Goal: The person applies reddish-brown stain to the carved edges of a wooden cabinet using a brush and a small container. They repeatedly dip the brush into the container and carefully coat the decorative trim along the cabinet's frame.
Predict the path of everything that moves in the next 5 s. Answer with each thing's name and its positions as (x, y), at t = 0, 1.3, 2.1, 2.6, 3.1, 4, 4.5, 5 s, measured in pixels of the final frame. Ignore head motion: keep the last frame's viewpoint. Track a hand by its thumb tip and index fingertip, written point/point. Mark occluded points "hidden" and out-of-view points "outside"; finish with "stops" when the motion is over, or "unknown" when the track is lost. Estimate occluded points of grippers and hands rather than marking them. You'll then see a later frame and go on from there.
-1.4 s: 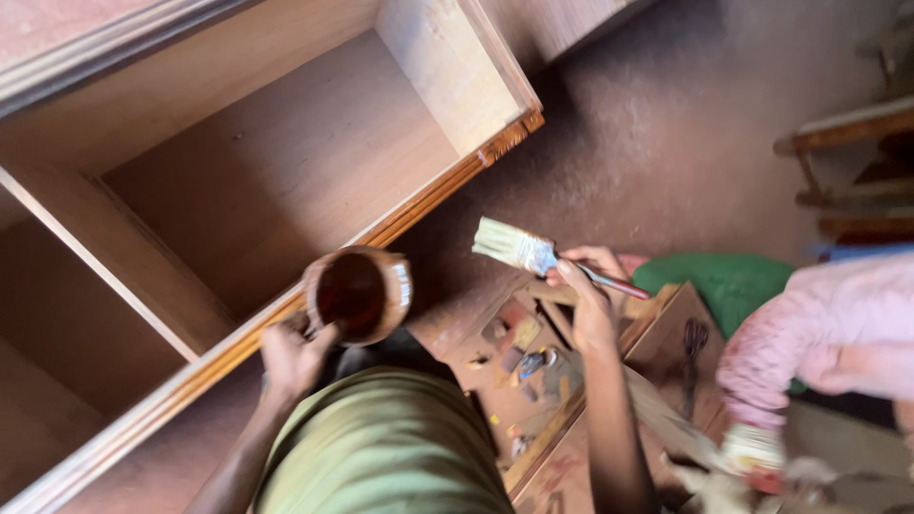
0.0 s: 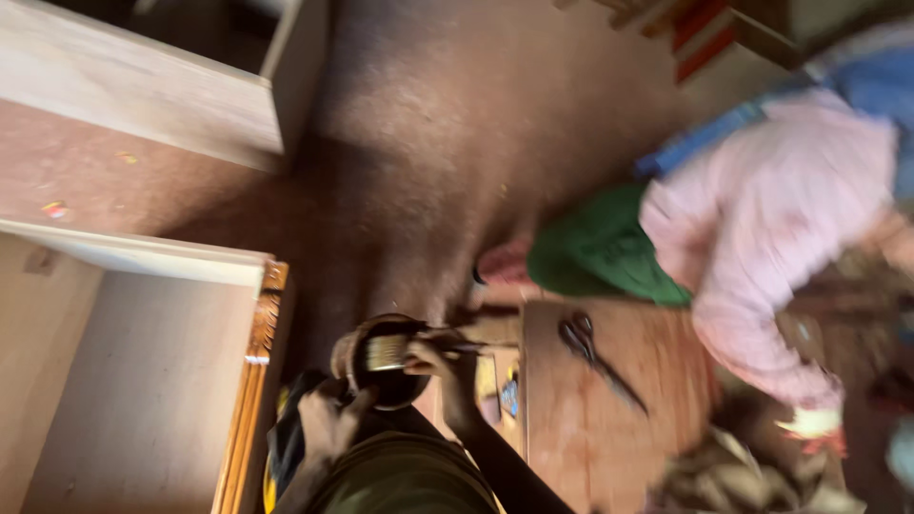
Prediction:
small round brown stain container: (383, 363) (80, 30) outside outside outside outside stops
paintbrush with dark red handle: (418, 351) outside outside outside outside outside outside outside
left hand: (369, 393)/(361, 397) (114, 53)/(140, 78) outside outside outside outside outside outside
right hand: (410, 371)/(409, 344) outside outside outside outside outside outside outside

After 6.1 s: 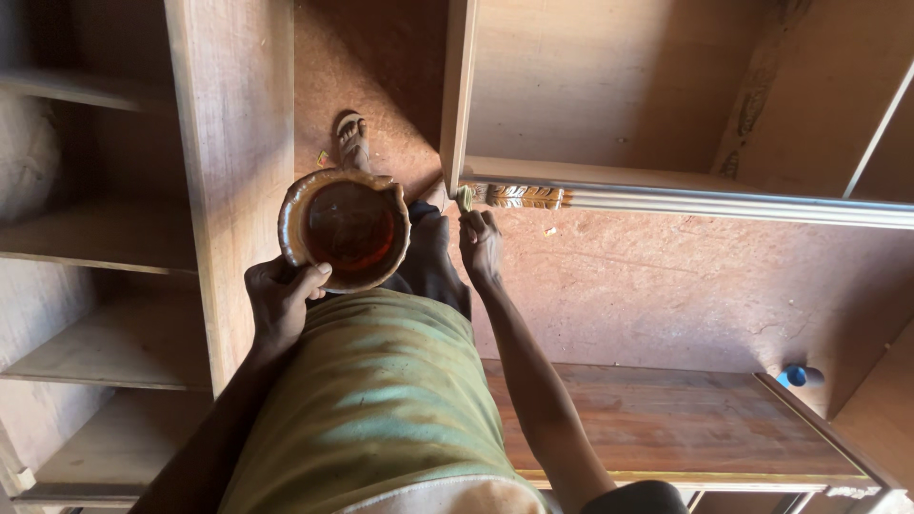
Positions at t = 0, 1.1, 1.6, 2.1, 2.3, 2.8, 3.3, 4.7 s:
small round brown stain container: (344, 230) (342, 234) (358, 232) (359, 232) (360, 233) (362, 236) (366, 234) (384, 247)
paintbrush with dark red handle: (468, 213) (518, 213) (527, 208) (546, 204) (548, 202) (561, 201) (567, 211) (550, 214)
left hand: (320, 265)/(322, 272) (319, 267)/(319, 275) (332, 267)/(334, 272) (335, 266)/(336, 274) (336, 269)/(337, 276) (340, 273)/(340, 278) (341, 270)/(342, 276) (360, 283)/(359, 288)
right hand: (465, 221)/(463, 219) (507, 219)/(506, 214) (521, 202)/(526, 201) (542, 198)/(546, 196) (542, 199)/(547, 197) (567, 205)/(566, 199) (570, 207)/(571, 209) (542, 223)/(535, 225)

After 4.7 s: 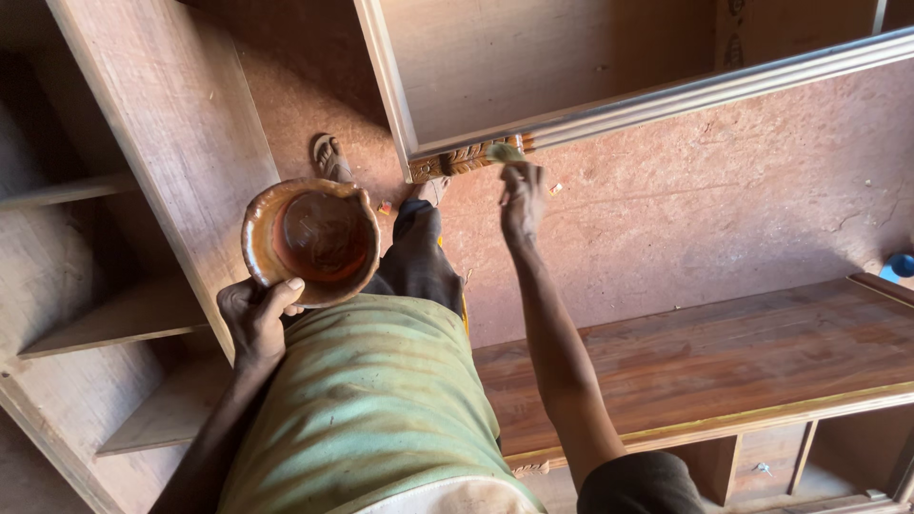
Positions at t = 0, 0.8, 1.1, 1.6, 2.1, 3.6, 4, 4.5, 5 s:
small round brown stain container: (310, 243) (317, 238) (314, 235) (314, 241) (318, 242) (298, 246) (294, 250) (286, 251) (282, 254)
paintbrush with dark red handle: (511, 163) (519, 171) (504, 166) (511, 167) (509, 182) (455, 198) (441, 183) (434, 197) (425, 189)
left hand: (292, 284)/(297, 290) (297, 278)/(302, 286) (295, 277)/(300, 286) (296, 279)/(301, 288) (298, 280)/(303, 287) (281, 285)/(286, 294) (274, 290)/(280, 300) (269, 290)/(273, 299) (265, 292)/(269, 302)
right hand: (506, 175)/(500, 179) (517, 173)/(511, 175) (501, 182)/(494, 184) (508, 175)/(497, 175) (507, 186)/(506, 184) (466, 213)/(457, 206) (443, 205)/(432, 203) (425, 221)/(419, 199) (421, 203)/(415, 194)

